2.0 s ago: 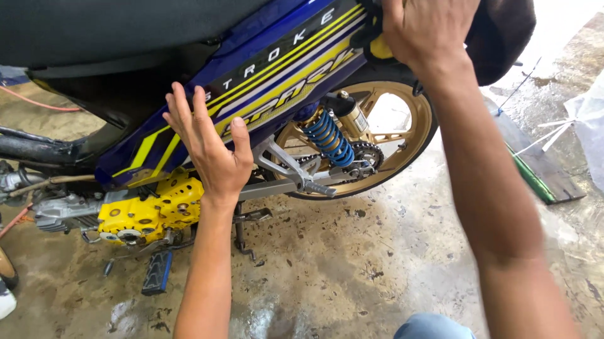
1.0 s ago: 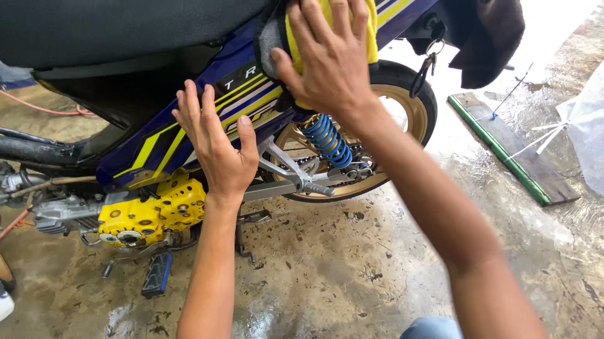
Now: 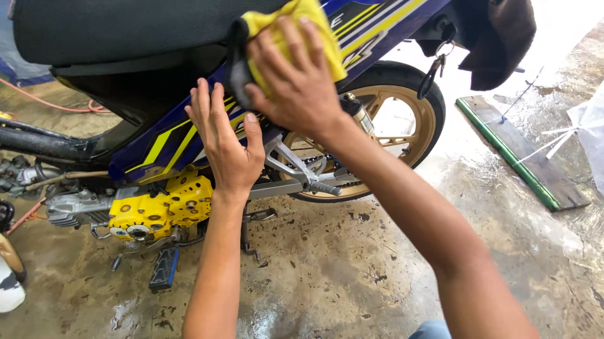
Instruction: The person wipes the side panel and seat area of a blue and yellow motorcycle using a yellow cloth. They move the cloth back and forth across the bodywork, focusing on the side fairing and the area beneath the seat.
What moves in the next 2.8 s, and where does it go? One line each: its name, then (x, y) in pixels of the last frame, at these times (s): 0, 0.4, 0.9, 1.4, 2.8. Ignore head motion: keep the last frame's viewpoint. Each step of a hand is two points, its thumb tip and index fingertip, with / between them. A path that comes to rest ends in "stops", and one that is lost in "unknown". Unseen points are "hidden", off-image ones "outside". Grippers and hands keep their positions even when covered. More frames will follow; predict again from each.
yellow and grey cloth: (286, 49) (345, 44) (218, 98) (371, 44) (214, 100)
left hand: (251, 114)/(221, 85) (238, 116)/(216, 84) (220, 119)/(208, 90) (196, 118)/(185, 99) (171, 135)/(163, 110)
right hand: (248, 78)/(254, 33) (310, 35)/outside (209, 129)/(197, 115) (352, 24)/outside (205, 126)/(181, 101)

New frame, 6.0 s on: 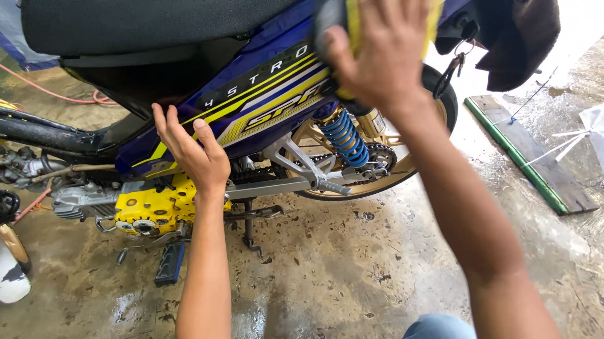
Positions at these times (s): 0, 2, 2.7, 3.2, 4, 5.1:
yellow and grey cloth: hidden (443, 33) (432, 34) (403, 39) (361, 47) (369, 51)
left hand: (197, 123)/(175, 105) (202, 122)/(179, 105) (218, 118)/(189, 95) (278, 118)/(238, 81) (270, 124)/(240, 82) (251, 123)/(235, 92)

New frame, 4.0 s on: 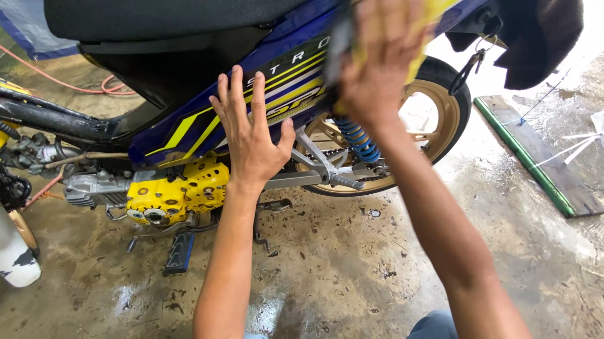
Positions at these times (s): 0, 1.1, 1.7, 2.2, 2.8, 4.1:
yellow and grey cloth: (382, 42) (392, 46) (331, 53) (334, 66) (338, 79) (299, 76)
left hand: (288, 118)/(261, 74) (271, 116)/(257, 85) (271, 116)/(254, 87) (272, 116)/(255, 84) (260, 114)/(254, 84) (325, 137)/(304, 88)
right hand: (344, 49)/(363, 10) (363, 32)/outside (303, 75)/(292, 41) unknown

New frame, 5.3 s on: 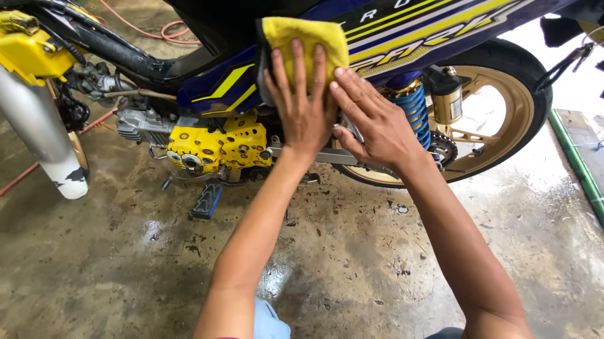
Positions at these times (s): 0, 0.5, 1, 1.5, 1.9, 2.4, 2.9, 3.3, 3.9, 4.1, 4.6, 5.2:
yellow and grey cloth: (302, 58) (287, 56) (309, 56) (293, 70) (275, 73) (341, 45) (336, 50) (347, 48) (248, 85) (266, 78) (302, 62) (223, 95)
left hand: (346, 79)/(322, 52) (328, 76)/(300, 51) (351, 80)/(325, 51) (335, 90)/(310, 61) (319, 95)/(293, 69) (366, 70)/(370, 49) (362, 70)/(364, 44) (375, 66)/(375, 46) (277, 94)/(265, 78) (296, 85)/(284, 70) (334, 78)/(327, 59) (244, 107)/(235, 88)
right hand: (337, 125)/(333, 82) (324, 124)/(323, 83) (346, 111)/(342, 85) (376, 86)/(395, 81) (389, 88)/(413, 76) (390, 89)/(416, 76) (389, 89)/(416, 74) (388, 91)/(416, 77) (393, 88)/(416, 77) (393, 89)/(415, 77) (396, 86)/(417, 76) (394, 95)/(412, 81)

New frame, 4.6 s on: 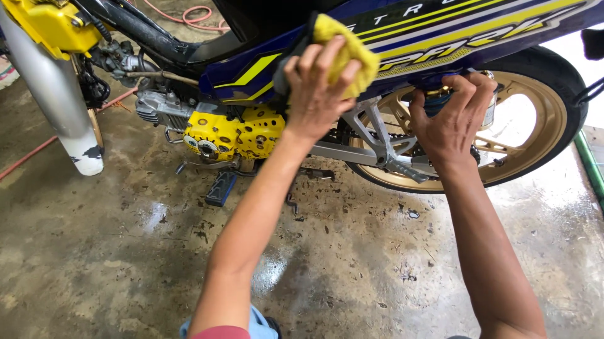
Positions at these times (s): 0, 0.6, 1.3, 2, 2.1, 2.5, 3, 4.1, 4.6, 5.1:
yellow and grey cloth: (330, 57) (246, 85) (266, 76) (241, 90) (246, 85) (241, 90) (288, 70) (442, 46) (460, 45) (385, 36)
left hand: (360, 76)/(357, 56) (265, 99)/(260, 79) (291, 91)/(279, 71) (269, 97)/(250, 73) (271, 92)/(258, 71) (273, 101)/(235, 64) (327, 84)/(309, 64) (488, 61)/(487, 23) (484, 48)/(510, 25) (408, 69)/(400, 19)
right hand: (425, 88)/(450, 79) (421, 97)/(443, 84) (428, 86)/(448, 78) (429, 87)/(446, 80) (431, 87)/(447, 79) (431, 84)/(449, 77) (423, 87)/(441, 80) (465, 102)/(487, 83) (444, 108)/(472, 76) (407, 104)/(414, 73)

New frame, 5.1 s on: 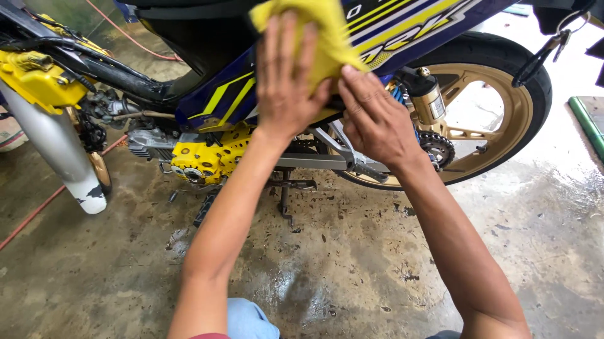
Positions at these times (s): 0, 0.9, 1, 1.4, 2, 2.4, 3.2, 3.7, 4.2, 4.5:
yellow and grey cloth: (308, 49) (398, 32) (367, 39) (332, 40) (328, 36) outside (403, 0) (344, 28) (374, 11) (328, 46)
left hand: (341, 75)/(314, 32) (422, 32)/outside (396, 47)/(375, 0) (369, 51)/(337, 1) (362, 66)/(337, 4) (451, 26)/outside (436, 31)/outside (380, 53)/(361, 1) (405, 39)/outside (359, 76)/(344, 17)
right hand: (348, 107)/(341, 79) (402, 86)/(403, 73) (395, 89)/(395, 77) (375, 96)/(371, 87) (390, 102)/(393, 84) (394, 102)/(403, 74) (395, 96)/(405, 70) (383, 97)/(387, 78) (384, 96)/(385, 72) (381, 110)/(382, 80)

